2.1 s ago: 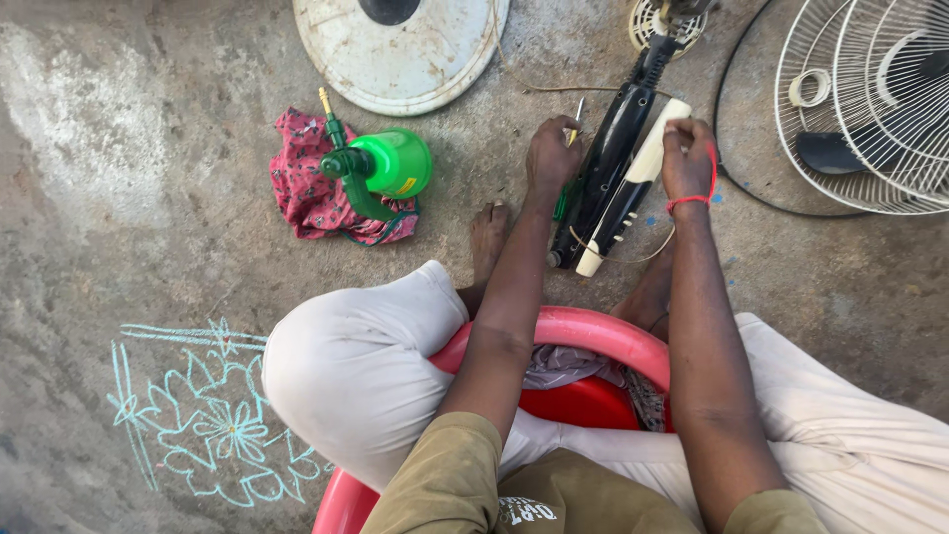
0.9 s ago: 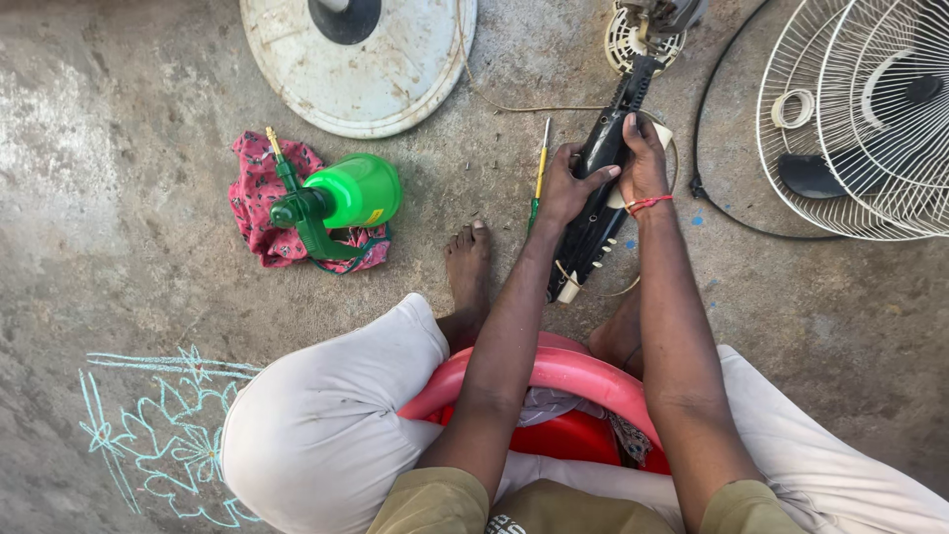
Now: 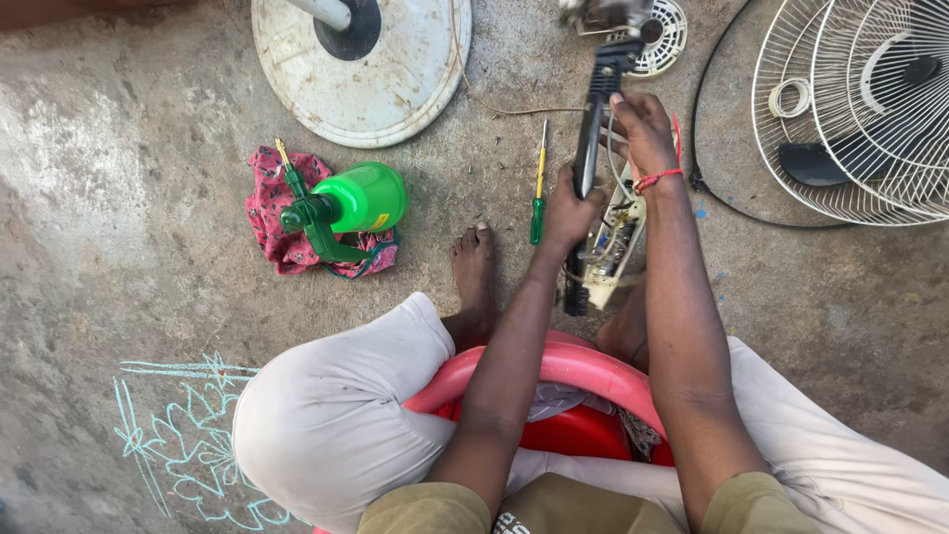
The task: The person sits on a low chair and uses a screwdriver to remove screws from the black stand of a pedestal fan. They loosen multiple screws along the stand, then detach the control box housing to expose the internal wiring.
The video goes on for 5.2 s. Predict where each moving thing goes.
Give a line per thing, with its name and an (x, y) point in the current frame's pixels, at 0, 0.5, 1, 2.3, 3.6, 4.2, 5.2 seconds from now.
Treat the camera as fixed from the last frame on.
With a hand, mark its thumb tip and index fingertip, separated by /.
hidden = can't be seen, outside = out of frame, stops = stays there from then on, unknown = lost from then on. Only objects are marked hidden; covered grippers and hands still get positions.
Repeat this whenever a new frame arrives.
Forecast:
black fan stand with motor: (590, 145) (560, 148) (539, 154) (567, 151) (592, 167) (591, 166) (557, 176)
cream control box housing: (618, 230) (605, 224) (590, 203) (629, 194) (567, 224) stops
yellow screwdriver with green handle: (540, 181) (540, 181) (540, 181) (540, 181) (539, 180) (535, 178) (498, 180)
beige power cord: (541, 111) (541, 111) (541, 111) (541, 111) (694, 207) (701, 165) (637, 235)
left hand: (604, 193)/(583, 163) (553, 214)/(565, 173) (555, 190)/(559, 185) (580, 193)/(565, 168) (535, 196)/(519, 188) (536, 208)/(521, 202) (534, 236)/(495, 196)
right hand: (613, 104)/(619, 98) (593, 139)/(599, 120) (575, 143)/(577, 135) (685, 140)/(708, 114) (724, 155)/(716, 140) (577, 209)/(604, 211) (678, 184)/(667, 185)

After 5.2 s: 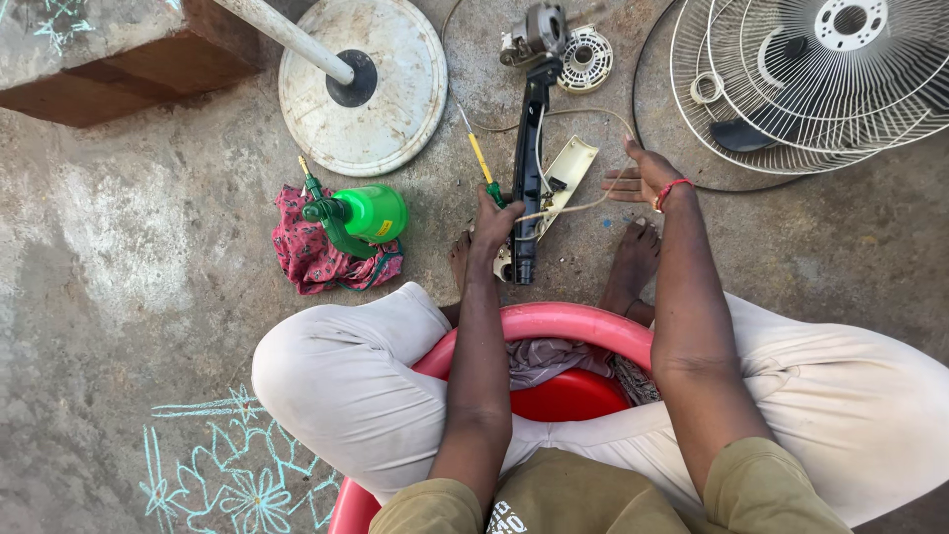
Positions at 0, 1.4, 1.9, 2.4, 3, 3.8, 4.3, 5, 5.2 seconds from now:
black fan stand with motor: (528, 148) (500, 150) (504, 146) (516, 152) stops
cream control box housing: (552, 196) (537, 172) (583, 182) (588, 190) (586, 183) (591, 167) (595, 161) (583, 183) (583, 183)
yellow screwdriver with green handle: (480, 157) (472, 172) (501, 168) (594, 112) (343, 124) (364, 98) (309, 173) (433, 95) (427, 107)
beige power cord: (608, 194) (579, 133) (579, 133) (616, 131) (409, 106) (441, 75) (430, 78) (541, 96) (499, 92)
left hand: (520, 206)/(484, 183) (505, 200)/(498, 190) (511, 199)/(511, 193) (606, 169)/(586, 158) (408, 112)/(406, 131) (439, 116)/(424, 130) (414, 136)/(400, 131) (471, 130)/(473, 125) (453, 131)/(456, 132)
right hand: (629, 140)/(626, 151) (542, 164)/(552, 151) (587, 172)/(600, 158) (589, 165)/(600, 163) (594, 165)/(601, 156) (604, 147)/(613, 127) (609, 155)/(615, 129) (606, 35)/(599, 42) (559, 55)/(559, 43)

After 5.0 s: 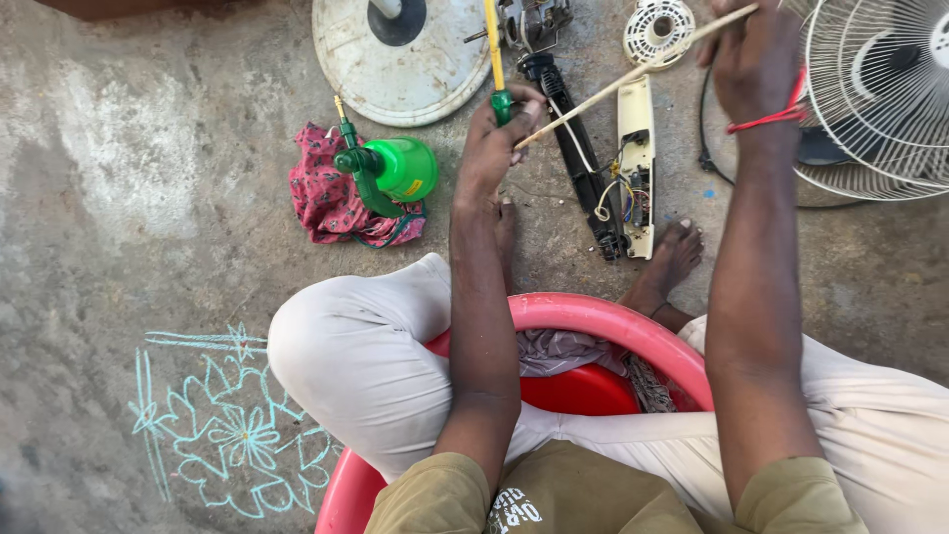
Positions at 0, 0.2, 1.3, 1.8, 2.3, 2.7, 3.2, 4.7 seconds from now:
cream control box housing: (636, 166) (636, 166) (636, 166) (636, 166) (636, 166) (624, 167) (614, 165) (630, 167)
yellow screwdriver with green handle: (495, 56) (482, 68) hidden (463, 157) (463, 157) (463, 157) (463, 157) hidden
beige power cord: (623, 80) (575, 67) (677, 101) (675, 97) (672, 96) (699, 62) stops
pink patterned cloth: (329, 196) (329, 196) (329, 196) (329, 196) (339, 235) outside outside (448, 71)
left hand: (535, 108)/(538, 102) (510, 103)/(513, 104) (468, 123)/(454, 98) (252, 60)/(244, 61) (335, 235)/(309, 233) outside outside (499, 61)/(460, 51)
right hand: (712, 17)/(701, 24) (658, 35)/(660, 20) (658, 109)/(692, 89) (630, 137)/(639, 129) (620, 145)/(626, 130) (587, 154)/(593, 144) (589, 159)/(598, 148) (643, 158)/(655, 150)

